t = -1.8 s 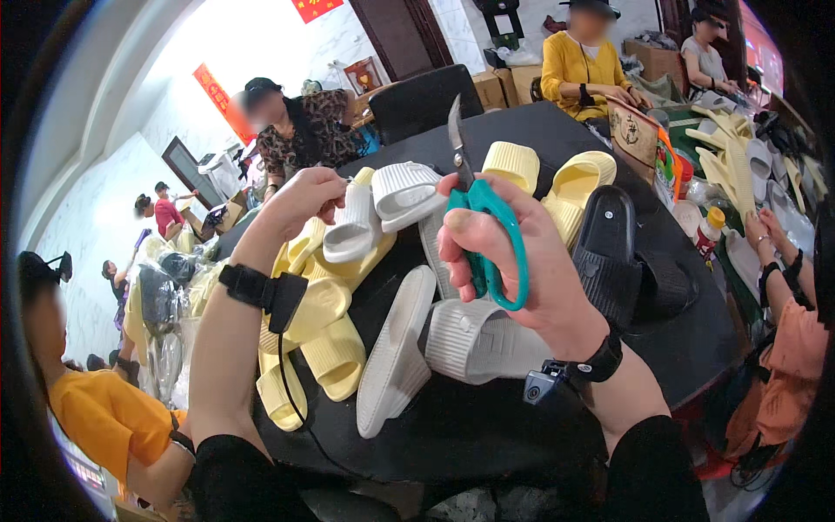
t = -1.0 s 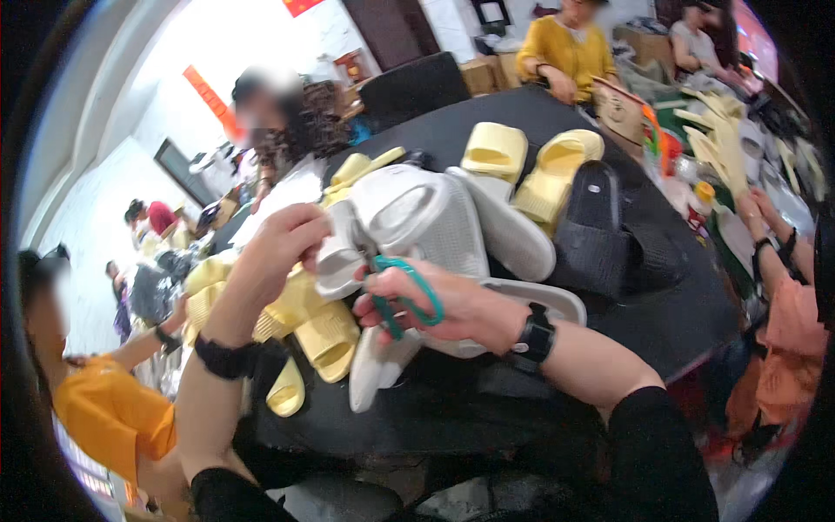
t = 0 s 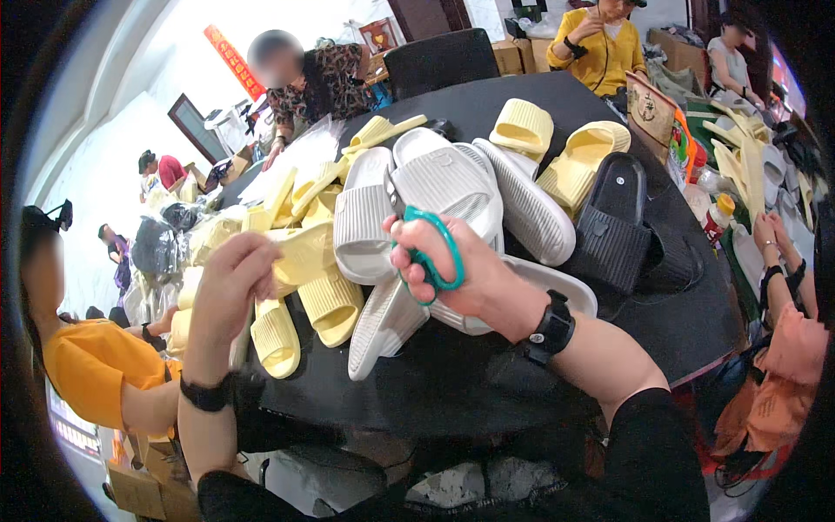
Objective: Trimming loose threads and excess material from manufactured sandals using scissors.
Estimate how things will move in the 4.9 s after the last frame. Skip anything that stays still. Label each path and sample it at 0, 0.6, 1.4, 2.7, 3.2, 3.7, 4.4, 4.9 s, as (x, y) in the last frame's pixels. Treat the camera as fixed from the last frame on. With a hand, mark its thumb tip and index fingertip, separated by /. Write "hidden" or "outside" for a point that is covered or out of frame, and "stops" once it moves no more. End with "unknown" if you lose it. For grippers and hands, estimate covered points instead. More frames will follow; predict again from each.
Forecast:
teal-handled scissors: (417, 228) (455, 181) (479, 167) (596, 196) (595, 262) (550, 292) (588, 163) (588, 284)
light gray ribbed sandal: (364, 219) (364, 219) (364, 219) (337, 260) (328, 306) (327, 326) (412, 122) (412, 122)
light gray ribbed sandal: (441, 183) (441, 183) (441, 183) (472, 183) (469, 313) (455, 347) (448, 111) (448, 111)
light gray ribbed sandal: (385, 324) (385, 324) (385, 324) (385, 324) (385, 324) (385, 324) (393, 293) (352, 305)
short thin white thread: (290, 245) (281, 434) hidden hidden hidden hidden hidden hidden
left hand: (268, 253)/(273, 259) (279, 446)/(283, 450) (300, 334)/(300, 317) (278, 277)/(290, 251) (270, 276)/(285, 261) (280, 282)/(293, 266) (373, 369)/(361, 318) (318, 342)/(325, 320)
right hand: (396, 226)/(395, 237) (436, 158)/(412, 161) (453, 156)/(440, 149) (572, 208)/(577, 169) (580, 289)/(573, 234) (540, 318)/(533, 269) (573, 158)/(577, 150) (563, 300)/(578, 259)

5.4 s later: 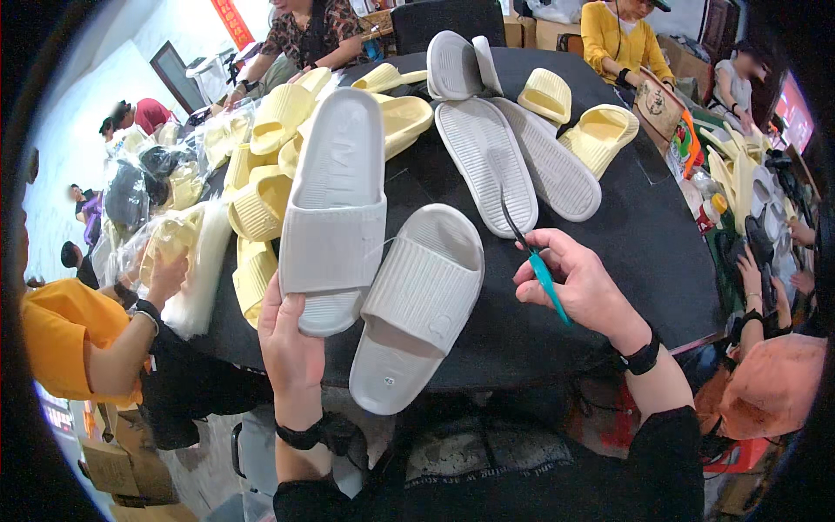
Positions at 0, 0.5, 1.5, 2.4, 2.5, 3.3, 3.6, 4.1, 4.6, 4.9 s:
teal-handled scissors: (538, 268) (457, 280) (415, 272) (459, 255) (461, 251) (605, 322) (597, 329) (576, 317) (560, 267) (560, 268)
light gray ribbed sandal: (334, 213) (312, 153) (310, 168) (373, 205) (379, 204) (504, 317) (510, 319) (508, 303) (501, 250) (514, 243)
light gray ribbed sandal: (417, 307) (417, 307) (417, 307) (417, 307) (417, 307) (422, 228) (435, 231) (464, 194) (470, 160) (510, 142)
left hand: (294, 287)/(296, 256) (288, 234)/(284, 205) (306, 242)/(298, 216) (346, 278)/(352, 249) (357, 277)/(361, 247) (396, 294)/(387, 274) (416, 309)/(419, 294) (471, 309)/(454, 274) (399, 228)/(398, 211) (463, 192)/(466, 182)
right hand: (518, 292)/(522, 243) (440, 324)/(419, 269) (396, 266)/(384, 276) (437, 278)/(444, 230) (437, 278)/(446, 228) (593, 348)/(584, 309) (586, 353)/(577, 319) (554, 339)/(555, 302) (545, 284)/(538, 259) (544, 284)/(548, 256)

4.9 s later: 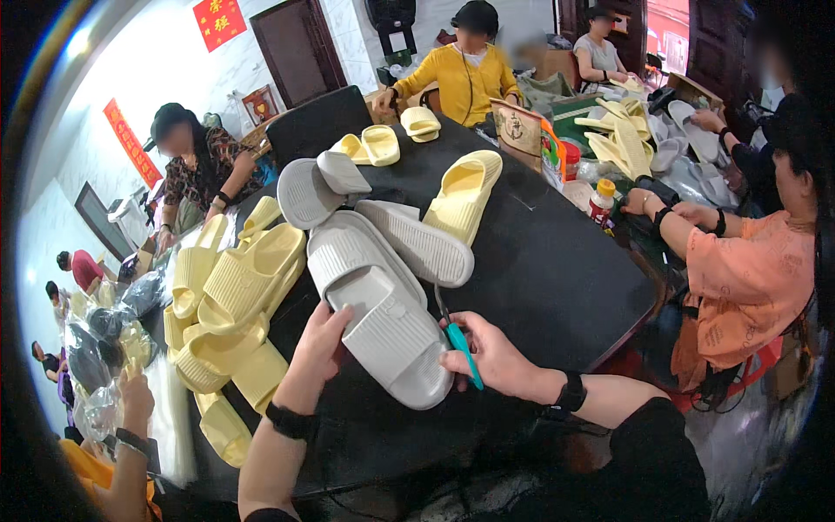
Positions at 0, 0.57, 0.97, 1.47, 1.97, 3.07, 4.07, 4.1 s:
teal-handled scissors: (455, 337) (483, 283) (464, 276) (467, 276) (464, 276) (456, 284) (462, 280) (461, 279)
light gray ribbed sandal: (394, 339) (412, 269) (440, 231) (410, 254) stops
light gray ribbed sandal: (347, 265) (377, 205) (405, 173) (375, 200) stops
yellow ribbed sandal: hidden hidden hidden hidden hidden (193, 297) (249, 315) (262, 345)
yellow ribbed sandal: hidden hidden hidden hidden hidden (217, 234) (302, 280) (309, 289)
left hand: (350, 304)/(352, 292) (382, 230)/(380, 223) (409, 197)/(409, 190) (377, 217)/(361, 209) (177, 307)/(169, 295) (184, 284)/(170, 261) (246, 303)/(219, 248) (256, 328)/(226, 270)
right hand: (442, 358)/(443, 329) (474, 303)/(465, 270) (449, 293)/(442, 270) (455, 280)/(452, 267) (453, 278)/(446, 269) (448, 294)/(436, 279) stops

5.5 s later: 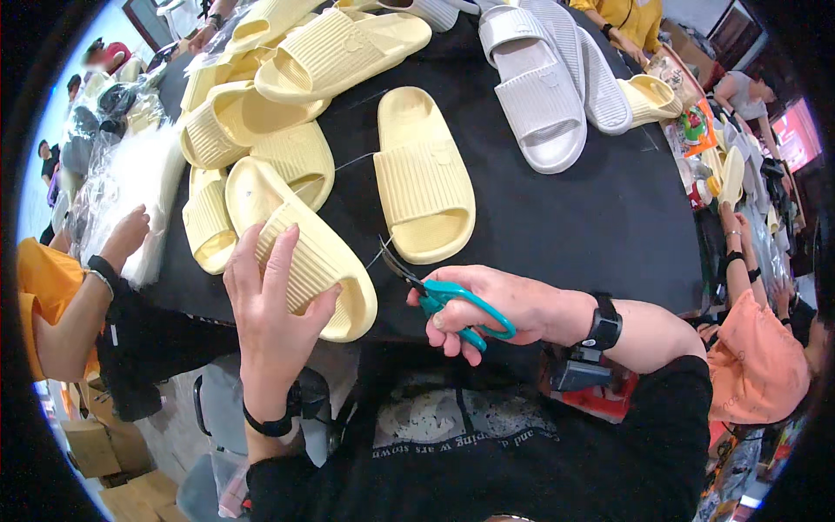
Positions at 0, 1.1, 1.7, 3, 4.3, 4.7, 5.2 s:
teal-handled scissors: (441, 298) (455, 213) (461, 188) (541, 267) (637, 44) (644, 39) hidden
yellow ribbed sandal: (300, 248) (331, 261) (344, 267) (356, 266) outside outside outside
yellow ribbed sandal: (424, 176) (424, 176) (416, 172) (468, 323) (595, 5) (579, 40) (579, 40)
left hand: (318, 291)/(290, 230) (375, 334)/(362, 278) (372, 347)/(355, 289) (303, 255)/(329, 235) (272, 280)/(269, 270) (275, 282)/(274, 272) (280, 285)/(278, 275)
right hand: (434, 322)/(417, 305) (452, 243)/(458, 187) (472, 203)/(467, 163) (539, 270)/(512, 255) (624, 42)/(638, 36) (633, 23)/(639, 22) unknown

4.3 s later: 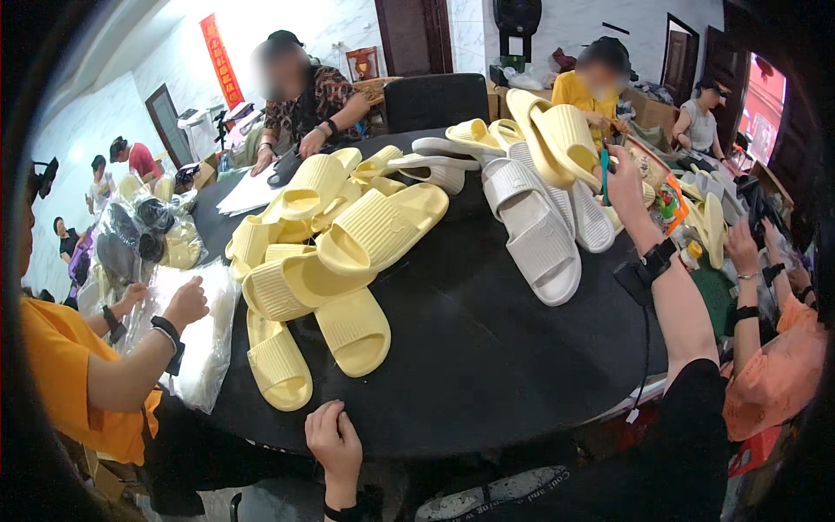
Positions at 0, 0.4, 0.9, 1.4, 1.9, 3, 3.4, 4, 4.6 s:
teal-handled scissors: (605, 163) (610, 159) (714, 130) (602, 12) (412, 131) (487, 161) (527, 247) (547, 282) (508, 297)
yellow ribbed sandal: (569, 144) (563, 186) stops
black sandal: hidden hidden (398, 153) (398, 153) (378, 156) (383, 153) (409, 203) (442, 230) (424, 204)
black sandal: hidden hidden (352, 160) (352, 160) (349, 151) (455, 173) (483, 233) (498, 289) (481, 275)
long thin white thread: hidden hidden hidden hidden hidden hidden (471, 294) (465, 323) (465, 323)
left hand: (339, 415)/(338, 406) (343, 417)/(342, 409) (347, 419)/(347, 411) (347, 415)/(346, 408) (342, 416)/(342, 409) (250, 521)/(169, 365) (272, 475)/(214, 371) (243, 424)/(230, 370) (450, 248)/(453, 224)
right hand: (595, 167)/(605, 153) (599, 151)/(604, 143) (694, 132)/(681, 102) (559, 29)/(567, 21) (395, 153)/(423, 109) (488, 175)/(488, 139) (533, 267)/(521, 222) (536, 299)/(536, 260) (503, 294)/(483, 289)

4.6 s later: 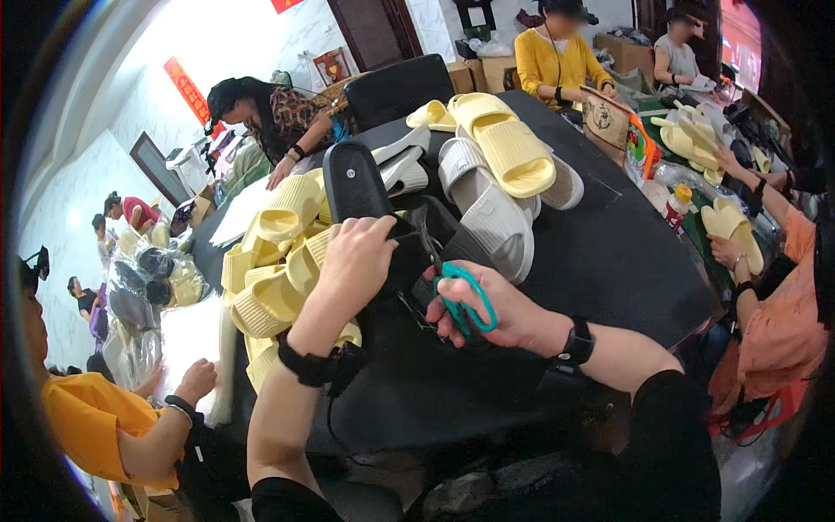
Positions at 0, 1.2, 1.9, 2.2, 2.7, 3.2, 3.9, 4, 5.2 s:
teal-handled scissors: (453, 283) (459, 304) (463, 296) (463, 299) (477, 293) (474, 291) (462, 299) (462, 299) (475, 277)
black sandal: (361, 206) (369, 252) (372, 264) (372, 264) (372, 264) (372, 264) (372, 264) (372, 264) (356, 323)
long thin white thread: (412, 311) (413, 260) (379, 236) (352, 246) (299, 465) hidden hidden hidden hidden
left hand: (393, 242)/(392, 219) (398, 262)/(396, 258) (364, 237)/(368, 239) (287, 212)/(292, 210) (181, 405)/(182, 398) (286, 467)/(287, 467) (355, 401)/(351, 389) (361, 391)/(356, 375) (367, 405)/(357, 377)
right hand: (440, 282)/(430, 278) (452, 301)/(433, 304) (454, 301)/(441, 296) (454, 303)/(441, 297) (468, 288)/(452, 281) (468, 289)/(455, 279) (457, 306)/(443, 298) (456, 306)/(442, 298) (467, 288)/(455, 267)

